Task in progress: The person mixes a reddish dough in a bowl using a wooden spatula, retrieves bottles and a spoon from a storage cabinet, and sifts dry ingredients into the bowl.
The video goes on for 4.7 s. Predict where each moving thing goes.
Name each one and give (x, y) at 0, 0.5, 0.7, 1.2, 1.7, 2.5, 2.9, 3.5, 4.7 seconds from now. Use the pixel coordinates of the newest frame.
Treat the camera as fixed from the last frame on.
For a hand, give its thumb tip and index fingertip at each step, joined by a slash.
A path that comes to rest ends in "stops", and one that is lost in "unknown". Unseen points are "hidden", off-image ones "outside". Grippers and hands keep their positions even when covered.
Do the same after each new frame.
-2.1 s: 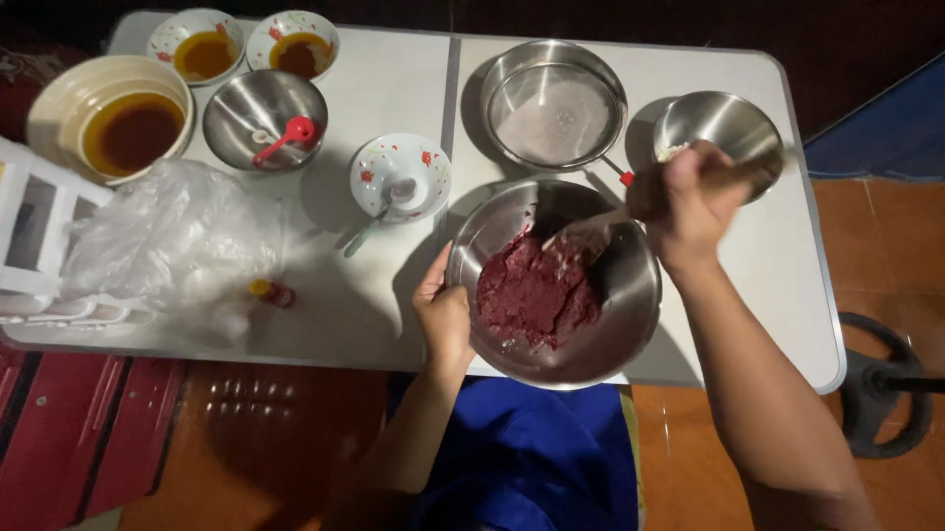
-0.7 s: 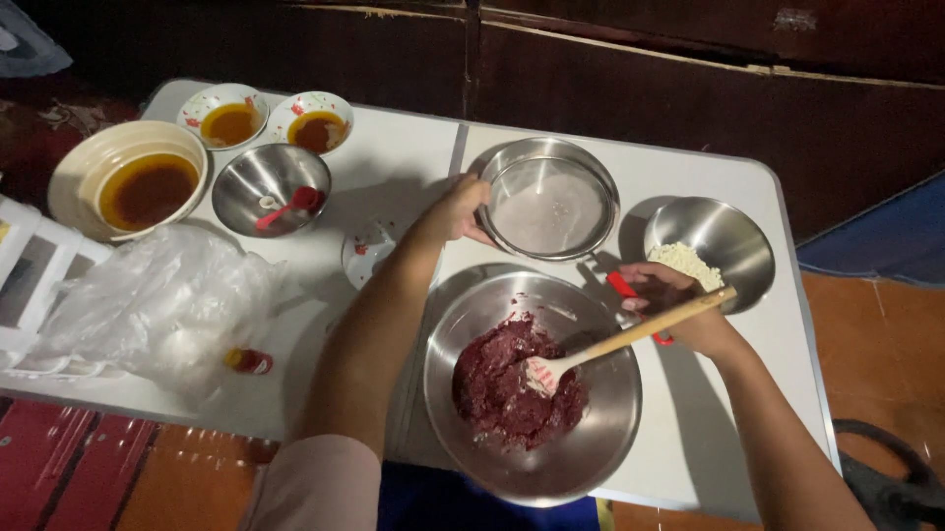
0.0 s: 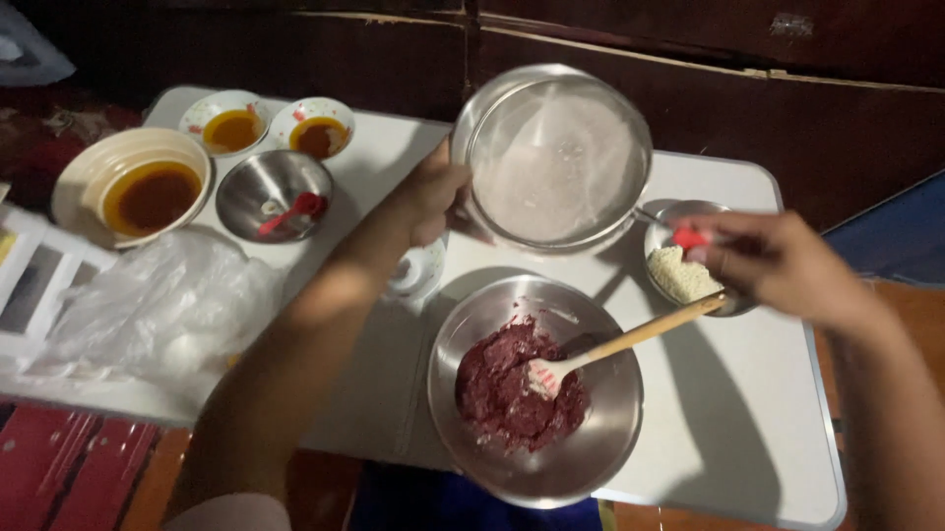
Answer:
mesh sieve with red handle: (558, 162) (584, 281) (643, 322) (556, 358) (538, 374) (536, 411) (543, 396) (537, 371) (538, 370)
medium steel flour bowl: (546, 153) (480, 308) (436, 299) (497, 274) (556, 323) (554, 378) (551, 368) (516, 282) (526, 310)
left hand: (466, 196)/(480, 137) (407, 343)/(408, 265) (378, 345)/(364, 259) (403, 324)/(389, 236) (442, 349)/(452, 290) (450, 382)/(443, 352) (436, 380)/(428, 351) (414, 351)/(376, 282) (409, 340)/(390, 301)
right hand: (695, 259)/(672, 229) (699, 458)/(686, 412) (741, 507)/(727, 456) (635, 511)/(622, 467) (596, 511)/(588, 468) (596, 516)/(589, 478) (600, 515)/(592, 475) (597, 520)/(590, 478) (604, 527)/(596, 488)

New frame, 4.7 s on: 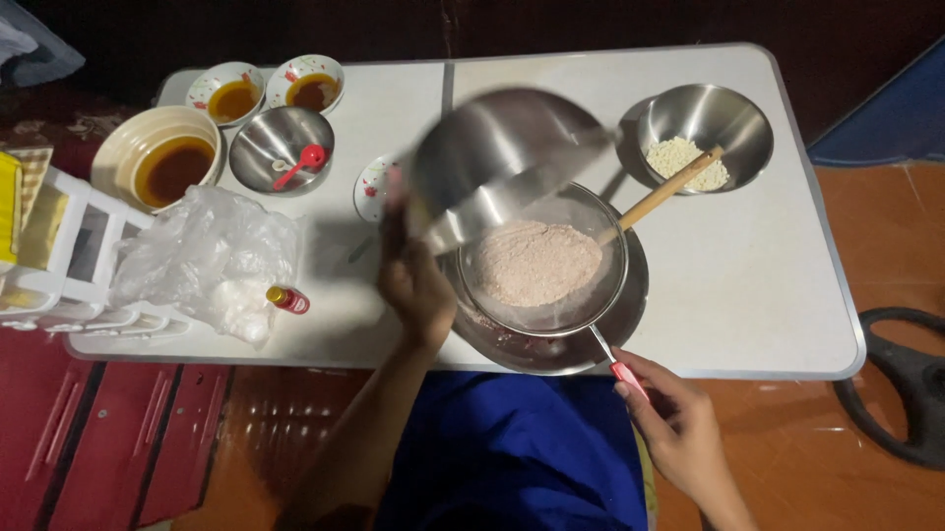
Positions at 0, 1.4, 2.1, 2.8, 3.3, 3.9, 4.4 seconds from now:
medium steel flour bowl: (505, 165) (517, 93) stops
left hand: (412, 229)/(387, 191) (437, 170)/(412, 134) (463, 268)/(430, 213) (461, 273)/(424, 222) (449, 274)/(418, 224) (449, 275)/(417, 228) (444, 278)/(415, 232)

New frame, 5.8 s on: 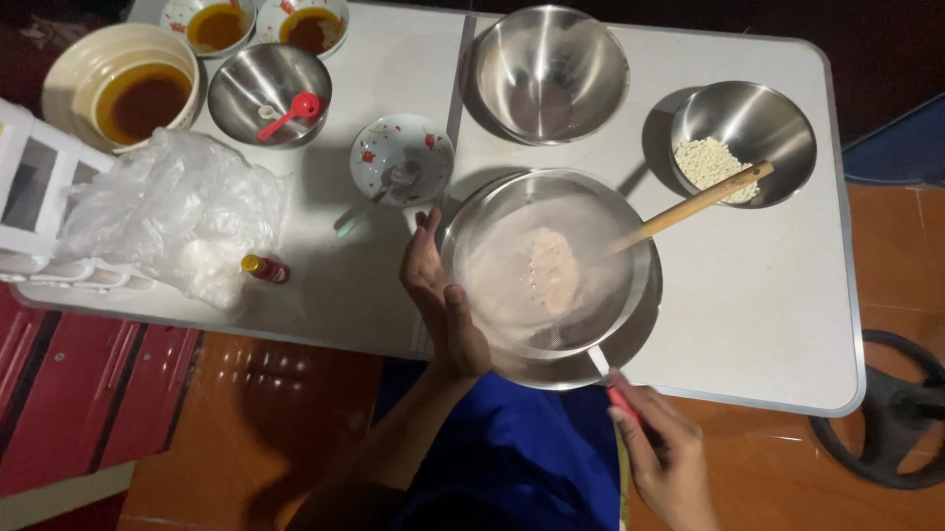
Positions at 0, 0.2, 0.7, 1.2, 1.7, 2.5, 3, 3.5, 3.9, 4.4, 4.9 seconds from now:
left hand: (450, 296)/(423, 237) (449, 295)/(424, 237) (450, 300)/(426, 241) (453, 297)/(431, 231) (525, 309)/(481, 233) (582, 388)/(555, 295) (567, 375)/(527, 278) (581, 377)/(545, 288) (586, 378)/(551, 283) (573, 372)/(547, 290) (570, 366)/(536, 285)

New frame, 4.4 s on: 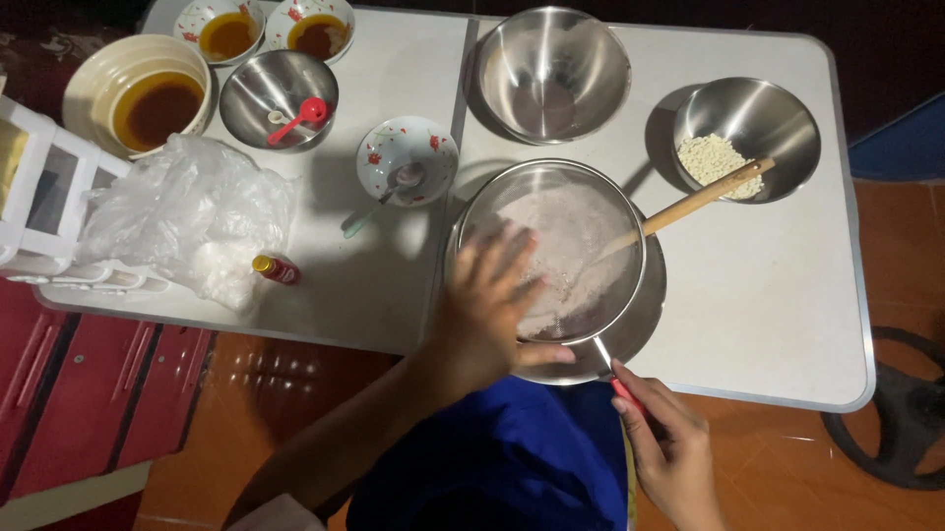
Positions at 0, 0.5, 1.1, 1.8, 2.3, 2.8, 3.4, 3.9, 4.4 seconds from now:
wooden-handled spatula: (670, 214) (670, 214) (670, 214) (670, 214) (670, 214) (670, 214) (670, 214) (673, 205) (637, 236)
mesh sieve with red handle: (552, 252) (554, 251) (549, 254) (563, 247) (556, 85) (547, 73) (557, 70) (539, 84) (539, 84)
left hand: (574, 360)/(548, 281) (571, 355)/(537, 276) (536, 351)/(538, 246) (523, 340)/(523, 251) (491, 313)/(500, 295) (484, 305)/(477, 313) (464, 292)/(440, 243) (463, 286)/(437, 226) (458, 272)/(437, 219)
right hand: (619, 403)/(614, 363) (618, 402)/(615, 363) (618, 404)/(614, 368) (629, 396)/(623, 357) (609, 202)/(604, 168) (627, 144)/(612, 112) (651, 134)/(641, 103) (785, 120)/(805, 79) (692, 182)/(692, 223)

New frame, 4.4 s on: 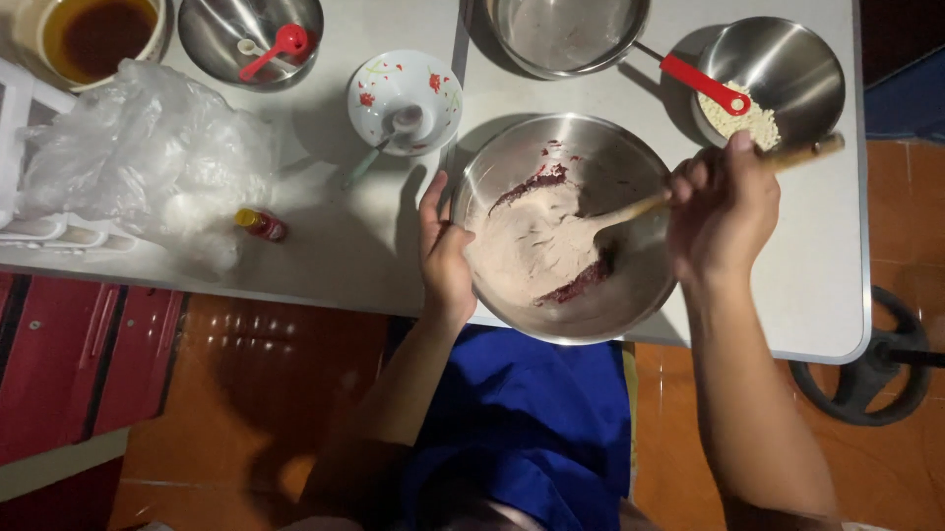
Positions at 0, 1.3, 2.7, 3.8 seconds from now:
wooden-handled spatula: (664, 198) (717, 184) (669, 185) (704, 213)
large steel mixing bowl with red dough: (565, 230) (566, 227) (570, 235) (577, 247)
left hand: (467, 234)/(443, 176) (468, 247)/(429, 192) (473, 253)/(439, 189) (479, 205)/(469, 156)
right hand: (739, 139)/(730, 184) (813, 131)/(771, 167) (748, 145)/(708, 195) (778, 155)/(764, 221)

